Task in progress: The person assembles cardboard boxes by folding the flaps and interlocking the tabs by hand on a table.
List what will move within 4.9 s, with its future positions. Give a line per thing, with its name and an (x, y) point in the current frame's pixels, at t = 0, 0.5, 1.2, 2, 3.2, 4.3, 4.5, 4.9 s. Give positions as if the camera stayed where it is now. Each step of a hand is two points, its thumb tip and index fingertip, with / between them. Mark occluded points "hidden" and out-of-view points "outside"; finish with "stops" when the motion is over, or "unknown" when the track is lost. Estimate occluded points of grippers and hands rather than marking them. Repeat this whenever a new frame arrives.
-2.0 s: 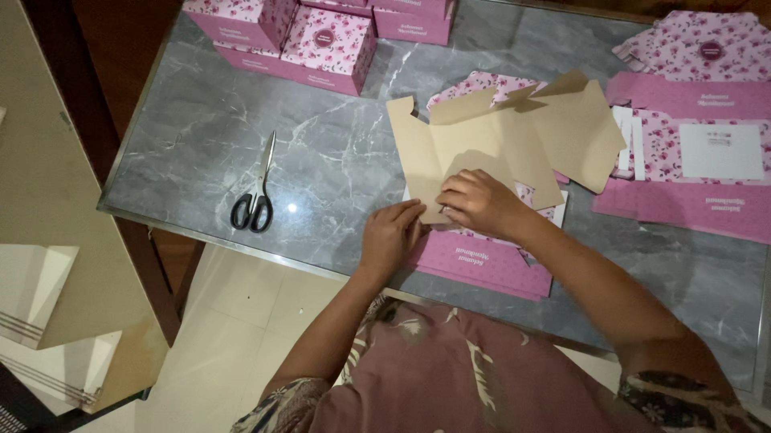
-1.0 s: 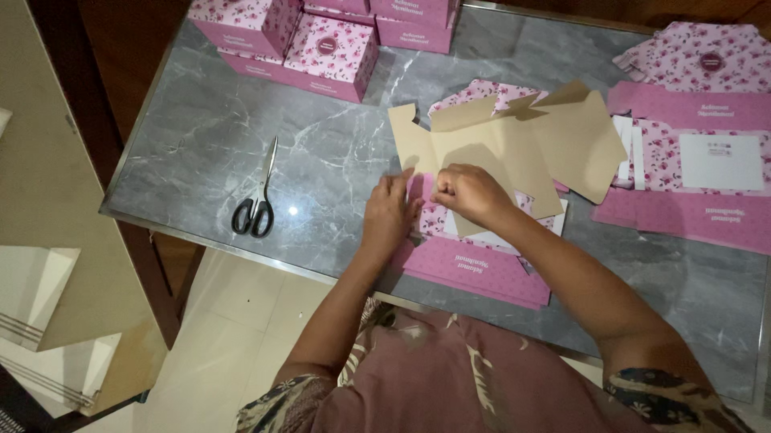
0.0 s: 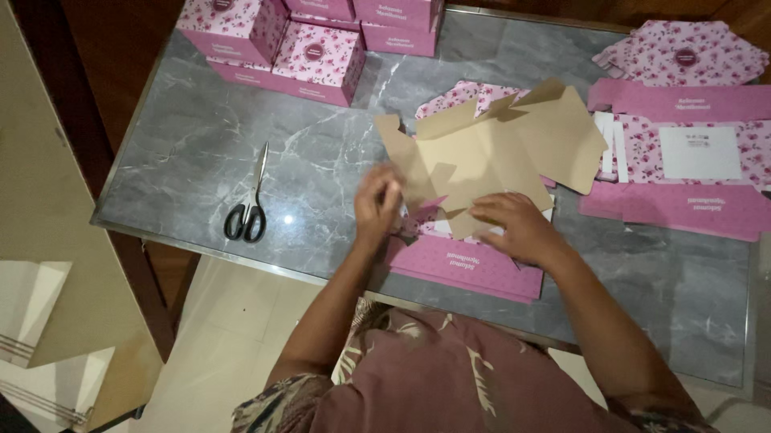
pink floral cardboard box with brown inside: (492, 154) (501, 162) (510, 159) (513, 160) (500, 168) (496, 161) stops
left hand: (397, 185)/(399, 179) (404, 152)/(403, 133) (402, 159)/(409, 148) (404, 184)/(415, 169) (447, 250)/(435, 223) (433, 217)/(436, 205) (435, 215)/(444, 202) (452, 217)/(452, 210)
right hand: (476, 235)/(471, 211) (421, 186)/(417, 162) (425, 193)/(419, 166) (424, 196)/(426, 150) (506, 255)/(498, 203) (489, 228)/(478, 211) (489, 216)/(486, 209) (493, 222)/(484, 203)

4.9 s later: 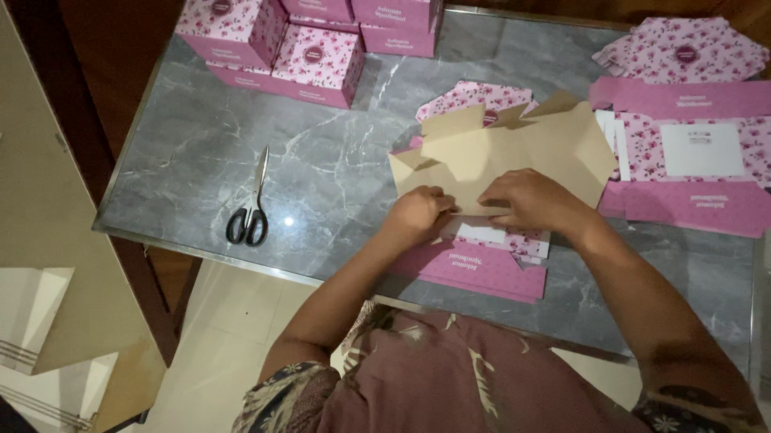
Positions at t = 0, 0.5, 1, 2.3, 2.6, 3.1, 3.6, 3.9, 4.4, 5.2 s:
pink floral cardboard box with brown inside: (496, 159) (498, 155) (500, 149) (479, 160) (479, 162) (476, 161) (471, 157) (472, 157) (472, 155) (464, 172)
left hand: (452, 216)/(453, 209) (446, 221)/(450, 213) (448, 204)/(451, 170) (472, 221)/(486, 190) (480, 225)/(488, 198) (482, 219)/(486, 190) (470, 210)/(478, 199) (472, 200)/(473, 192) (471, 192)/(469, 185) (462, 216)/(477, 204)
right hand: (493, 220)/(485, 201) (500, 205)/(489, 197) (486, 193)/(493, 161) (510, 235)/(506, 223) (507, 239)/(504, 221) (504, 223)/(505, 213) (508, 212)/(498, 194) (498, 197)/(501, 189) (495, 192)/(515, 187) (539, 240)/(526, 218)

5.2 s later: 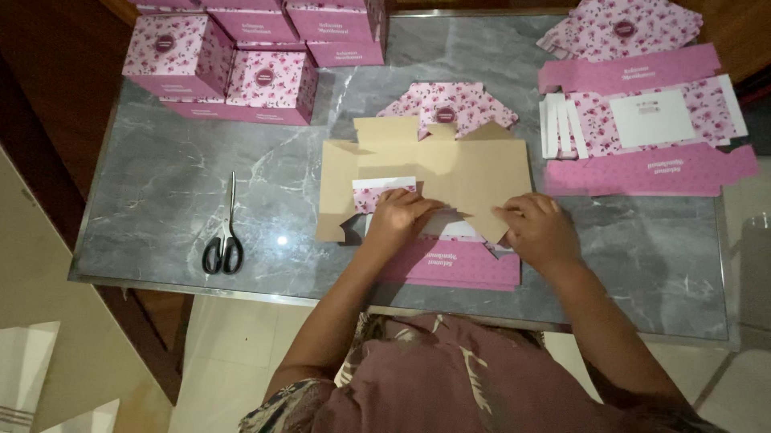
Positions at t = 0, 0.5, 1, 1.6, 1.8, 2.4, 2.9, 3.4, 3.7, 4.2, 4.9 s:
pink floral cardboard box with brown inside: (428, 174) (419, 178) (419, 175) (419, 175) (418, 175) (418, 175) (462, 179) (481, 148) (462, 139) (458, 136) (456, 132)
left hand: (431, 217)/(443, 204) (459, 237)/(462, 206) (458, 205)/(451, 200) (464, 212)/(457, 205) (469, 213)/(456, 206) (467, 212)/(460, 196) (474, 248)/(483, 241) (411, 189)/(429, 182) (400, 196)/(421, 185) (428, 239)/(435, 225) (431, 215)/(429, 208)
right hand: (510, 231)/(495, 211) (490, 235)/(487, 222) (485, 205)/(497, 201) (499, 213)/(513, 208) (497, 216)/(519, 212) (510, 213)/(522, 206) (555, 219)/(545, 204) (508, 247)/(506, 226) (490, 237)/(490, 231) (480, 234)/(480, 229) (464, 224)/(485, 225)

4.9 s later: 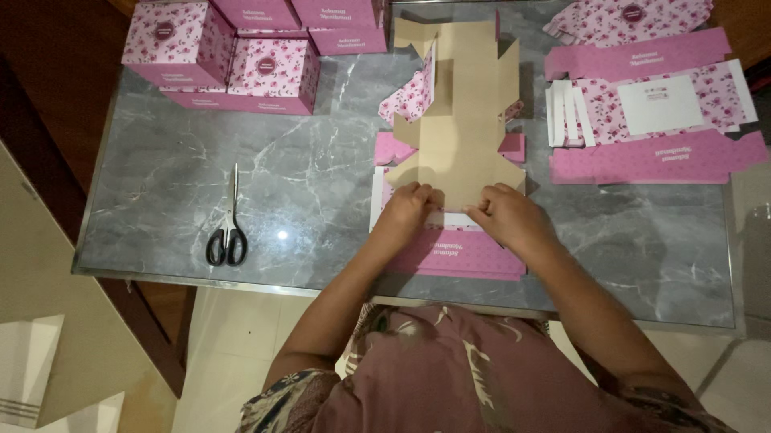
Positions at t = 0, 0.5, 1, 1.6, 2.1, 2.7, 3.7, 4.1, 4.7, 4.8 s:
pink floral cardboard box with brown inside: (459, 120) (457, 119) (459, 118) (458, 121) (460, 120) (462, 120) (462, 127) (467, 124) (458, 156) (463, 163)
left hand: (434, 205)/(432, 198) (445, 209)/(435, 200) (430, 208)/(430, 201) (423, 211)/(427, 205) (421, 206)/(416, 203) (472, 265)/(462, 208) (393, 211)/(392, 179) (413, 194)/(419, 181) (344, 162)/(350, 127) (341, 158)/(347, 120)
right hand: (468, 213)/(489, 214) (470, 213)/(485, 209) (477, 209)/(490, 206) (472, 211)/(488, 209) (470, 210)/(489, 210) (474, 208)/(489, 206) (510, 209)/(544, 174) (475, 230)/(475, 194) (533, 222)/(516, 220) (557, 216)/(537, 214)

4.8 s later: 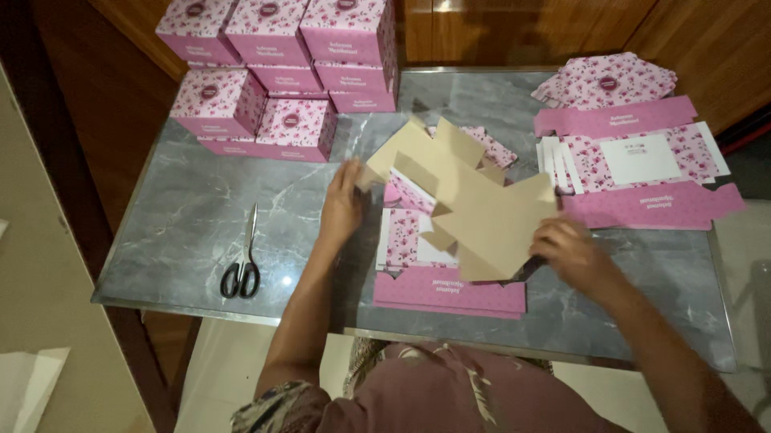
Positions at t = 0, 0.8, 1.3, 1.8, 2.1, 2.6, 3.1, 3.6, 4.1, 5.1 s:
pink floral cardboard box with brown inside: (464, 202) (428, 166) (431, 195) (438, 191) (435, 208) (440, 196) (444, 201) stops
left hand: (351, 195)/(358, 161) (380, 249)/(387, 241) (485, 267)/(481, 253) (422, 202)/(446, 208) (431, 198)/(443, 204) (441, 200)/(451, 217) (446, 205)/(452, 227) (453, 214)/(456, 219) (454, 213)/(457, 231) (457, 216)/(464, 223)
right hand: (553, 253)/(534, 251) (540, 185)/(551, 155) (474, 273)/(510, 227) (505, 247)/(485, 224) (508, 250)/(506, 227) (494, 247)/(493, 232) (488, 263)/(494, 236) (500, 240)/(493, 231) (507, 237)/(501, 234) (486, 255)/(488, 222)

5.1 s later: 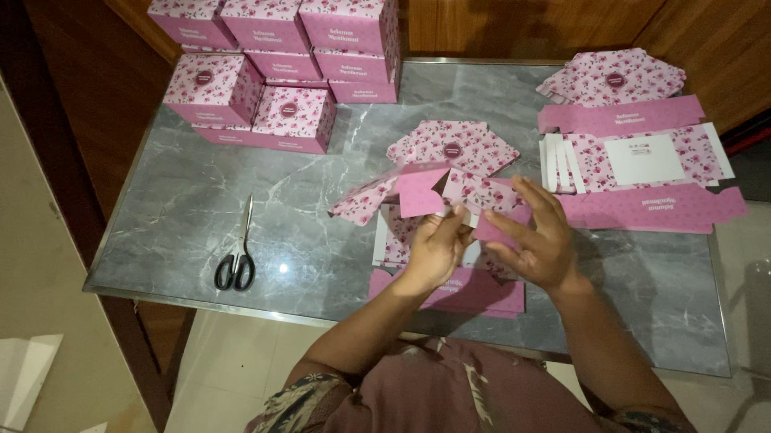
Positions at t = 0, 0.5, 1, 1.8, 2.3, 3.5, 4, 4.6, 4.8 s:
pink floral cardboard box with brown inside: (448, 198) (447, 194) (446, 169) (460, 193) (452, 188) (443, 182) (427, 182) stops
left hand: (459, 210)/(466, 217) (464, 215)/(473, 216) (447, 211)/(453, 201) (426, 216)/(420, 201) (439, 223)/(434, 210) (444, 237)/(448, 203) (446, 230)/(445, 223) (453, 237)/(451, 215) (450, 235)/(450, 219)
right hand: (488, 250)/(491, 217) (477, 236)/(510, 219) (474, 247)/(485, 229) (493, 203)/(492, 192) (463, 216)/(464, 207) (462, 240)/(447, 229) (477, 233)/(469, 230) (469, 212)/(476, 188) (462, 213)/(473, 192)

